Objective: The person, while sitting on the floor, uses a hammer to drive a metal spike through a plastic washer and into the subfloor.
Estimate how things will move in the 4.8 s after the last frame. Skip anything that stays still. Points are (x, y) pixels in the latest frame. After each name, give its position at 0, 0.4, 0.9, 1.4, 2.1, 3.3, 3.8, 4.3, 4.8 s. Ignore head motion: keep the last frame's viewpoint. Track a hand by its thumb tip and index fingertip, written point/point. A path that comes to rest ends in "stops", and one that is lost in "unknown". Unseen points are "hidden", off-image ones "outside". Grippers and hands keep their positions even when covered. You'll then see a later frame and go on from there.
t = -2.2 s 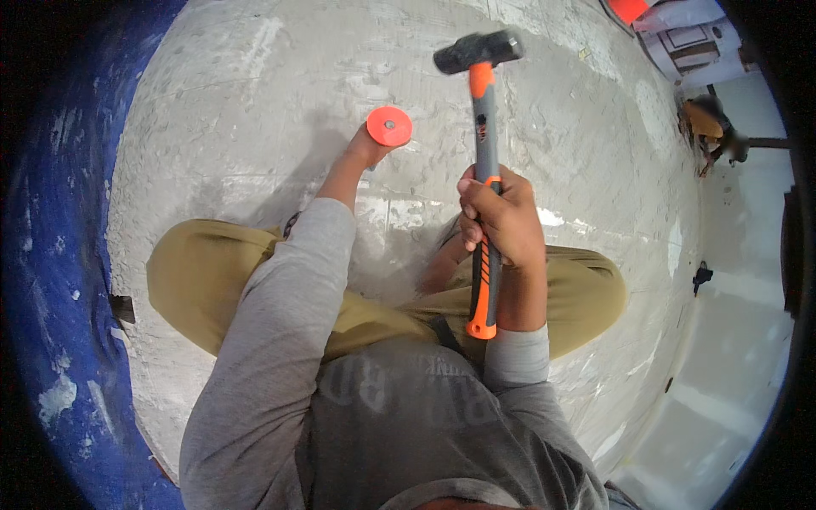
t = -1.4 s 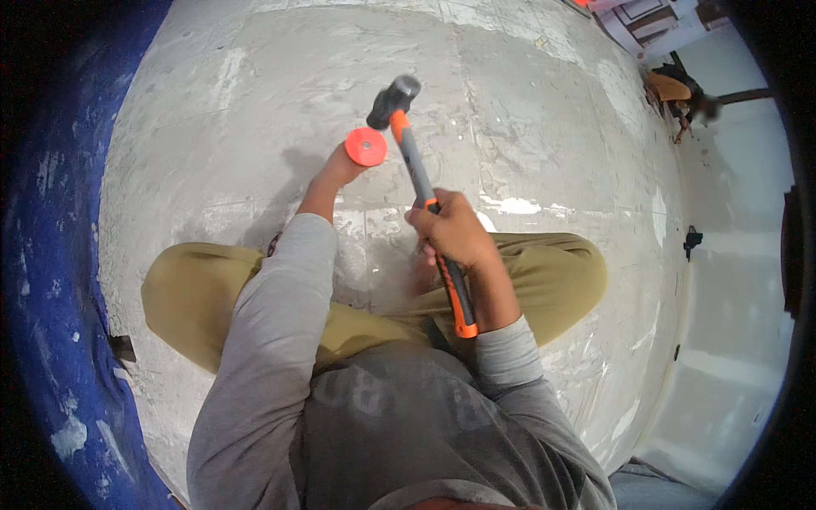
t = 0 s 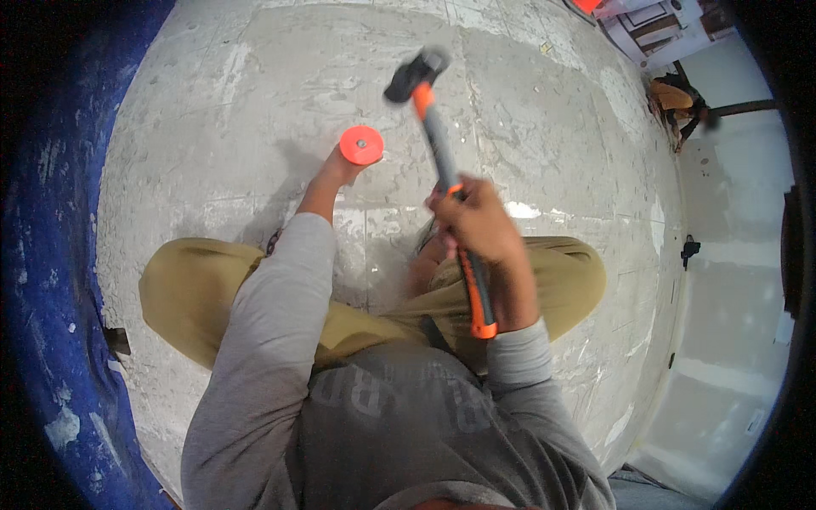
orange and gray sledge hammer: (445, 172) (441, 156) (489, 130) (444, 193) (478, 127) (496, 142) (431, 175) (455, 158) (436, 181)
steel chisel with orange hand guard: (360, 148) (369, 148) (368, 149) (328, 153) (361, 140) (352, 136) (371, 138) (369, 135) (329, 131)
left hand: (379, 155)/(370, 138) (388, 160)/(379, 143) (385, 159)/(376, 146) (347, 142)/(341, 141) (375, 144)/(368, 128) (371, 138)/(361, 126) (387, 142)/(378, 127) (387, 147)/(376, 130) (354, 121)/(344, 121)
right hand: (433, 200)/(441, 208) (425, 191)/(431, 190) (459, 157)/(466, 166) (428, 210)/(435, 214) (452, 158)/(457, 165) (471, 171)/(474, 174) (423, 189)/(427, 195) (429, 183)/(433, 191) (418, 196)/(425, 203)

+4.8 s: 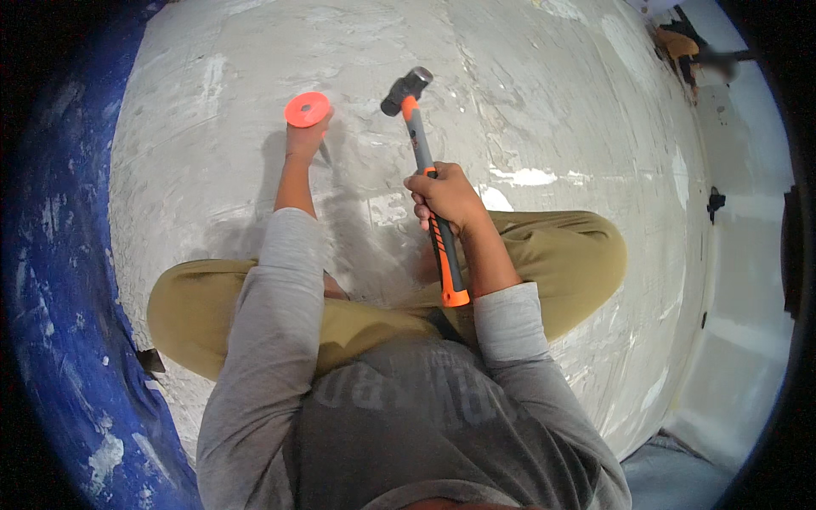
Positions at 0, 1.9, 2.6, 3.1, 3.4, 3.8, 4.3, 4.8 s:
orange and gray sledge hammer: (426, 163) (520, 74) (473, 87) (404, 122) (400, 133) (396, 127) (418, 146) (407, 165)
steel chisel with orange hand guard: (312, 125) (324, 123) (331, 117) (339, 117) (341, 115) (343, 117) (306, 122) (308, 126)
left hand: (336, 110)/(326, 112) (343, 115)/(333, 113) (352, 114)/(335, 107) (356, 117)/(343, 105) (359, 116)/(349, 101) (359, 117)/(347, 103) (320, 107)/(311, 105) (324, 109)/(316, 113)
right hand: (409, 182)/(418, 189) (462, 95)/(469, 102) (433, 112)/(442, 111) (394, 149)/(399, 149) (392, 165)/(406, 169) (385, 156)/(396, 155) (408, 172)/(419, 177) (399, 186)/(410, 190)

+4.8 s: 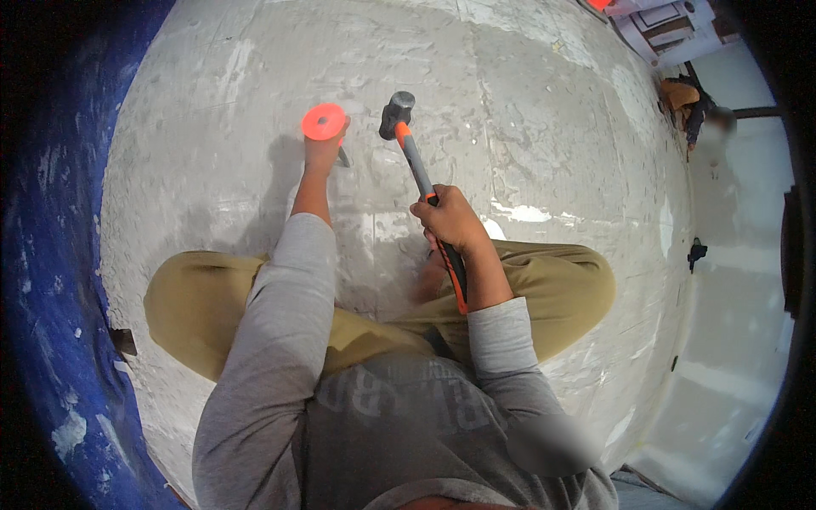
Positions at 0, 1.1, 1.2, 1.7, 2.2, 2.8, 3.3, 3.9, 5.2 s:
orange and gray sledge hammer: (426, 189) (463, 158) (447, 164) (452, 171) (421, 197) (425, 194) (408, 210) (404, 216) (412, 241)
steel chisel with orange hand guard: (329, 133) (359, 127) (365, 129) (345, 132) (361, 134) (364, 134) (298, 94) (240, 220) (264, 228)
left hand: (348, 120)/(339, 121) (382, 136)/(372, 119) (380, 136)/(371, 119) (369, 127)/(356, 119) (393, 136)/(387, 122) (385, 132)/(381, 124) (320, 89)/(311, 86) (251, 229)/(248, 221) (263, 266)/(259, 266)
right hand: (416, 207)/(425, 212) (434, 180)/(440, 188) (416, 187)/(423, 193) (434, 192)/(441, 200) (411, 210)/(418, 214) (410, 213)/(417, 217) (404, 228)/(407, 229) (403, 235)/(410, 244) (404, 207)/(412, 186)

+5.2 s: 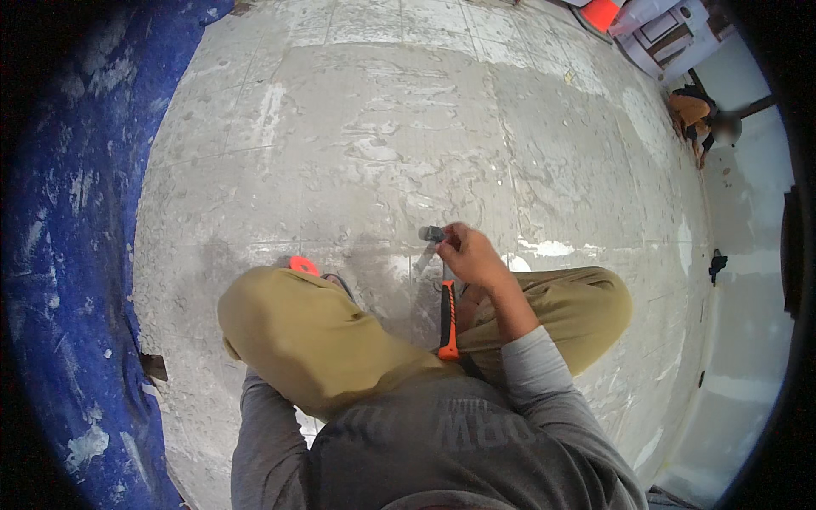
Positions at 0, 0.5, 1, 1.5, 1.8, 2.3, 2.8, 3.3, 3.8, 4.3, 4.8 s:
orange and gray sledge hammer: (447, 280) (447, 280) (447, 280) (447, 280) (447, 280) (441, 284) (449, 270) (451, 268) (461, 267) (477, 250) (486, 240)
steel chisel with orange hand guard: (302, 268) (235, 219) (248, 117) (271, 171) (271, 174) (310, 163) (358, 144) (396, 148) (345, 184) (350, 185) (398, 223)
left hand: (301, 304)/(297, 304) (255, 226)/(249, 225) (276, 125)/(268, 117) (290, 186)/(284, 177) (292, 188)/(287, 179) (318, 185)/(315, 175) (365, 161)/(359, 150) (394, 168)/(387, 158) (346, 204)/(340, 195) (350, 205)/(352, 195) (404, 237)/(403, 228)
right hand: (441, 251)/(447, 231) (597, 469)/(611, 467) (641, 429)/(635, 429) (538, 390)/(521, 359) (460, 406)/(441, 387) (427, 294)/(435, 279) (441, 262)/(437, 271) (445, 271)/(446, 274) (450, 272)/(455, 271) (470, 259)/(478, 259) (486, 249)/(489, 246)

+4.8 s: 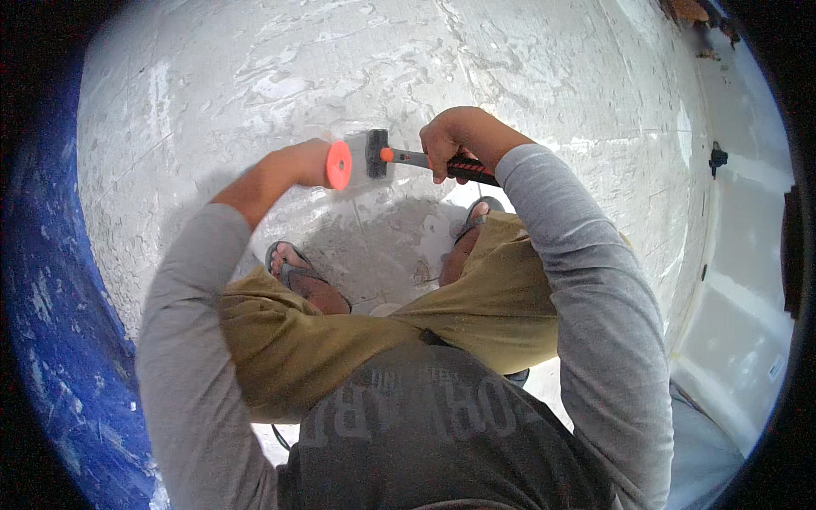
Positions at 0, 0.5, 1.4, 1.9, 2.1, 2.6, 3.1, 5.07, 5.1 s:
orange and gray sledge hammer: (440, 162) (438, 157) (445, 158) (445, 138) (444, 140) (444, 181) (424, 182) (391, 211) (392, 212)
steel chisel with orange hand guard: (326, 166) (323, 200) stops
left hand: (337, 181)/(335, 169) (255, 186)/(251, 178) (275, 313)/(275, 318) (279, 316)/(278, 316) (277, 307)/(276, 306) (268, 273)/(270, 255) (280, 307)/(299, 289) (286, 192)/(276, 177) (292, 196)/(282, 182)
right hand: (441, 178)/(446, 168) (447, 174)/(443, 162) (456, 174)/(452, 162) (464, 151)/(460, 140) (460, 152)/(459, 141) (456, 196)/(461, 188) (435, 180)/(436, 160) (379, 202)/(374, 202) (379, 200)/(375, 200)

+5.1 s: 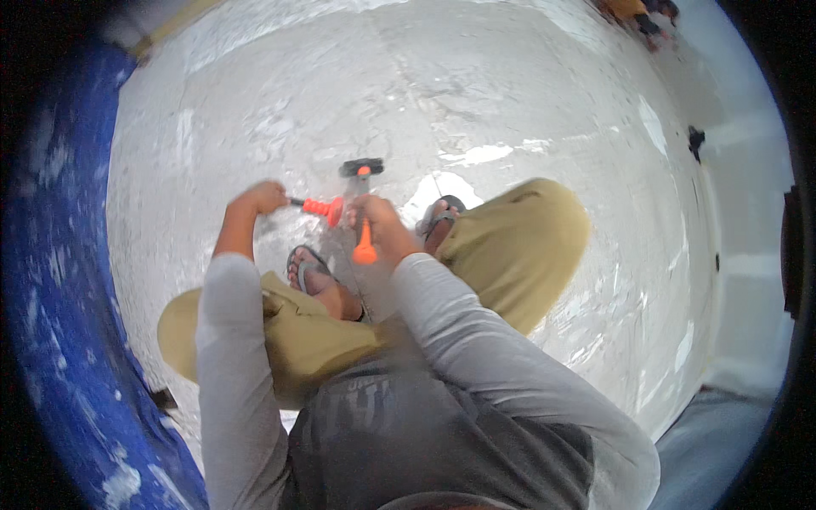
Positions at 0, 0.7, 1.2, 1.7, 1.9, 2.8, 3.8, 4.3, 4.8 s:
orange and gray sledge hammer: (363, 205) (341, 188) (353, 185) (372, 193) (404, 195) (451, 157) (415, 200) (401, 201) (393, 199)
steel chisel with orange hand guard: (310, 207) (310, 207) (310, 207) (310, 207) (313, 205) (351, 146) (295, 149) (287, 157) (301, 161)
left hand: (284, 198)/(278, 190) (272, 214)/(268, 207) (275, 206)/(272, 201) (311, 209)/(306, 192) (327, 218)/(324, 202) (366, 132)/(362, 131) (310, 132)/(301, 132) (302, 143)/(295, 139) (324, 154)/(313, 142)
right hand: (354, 199)/(350, 199) (329, 185)/(329, 183) (326, 190)/(328, 186) (357, 187)/(355, 191) (393, 187)/(394, 190) (437, 147)/(439, 153) (399, 192)/(404, 200) (383, 196)/(391, 205) (376, 199)/(384, 208)

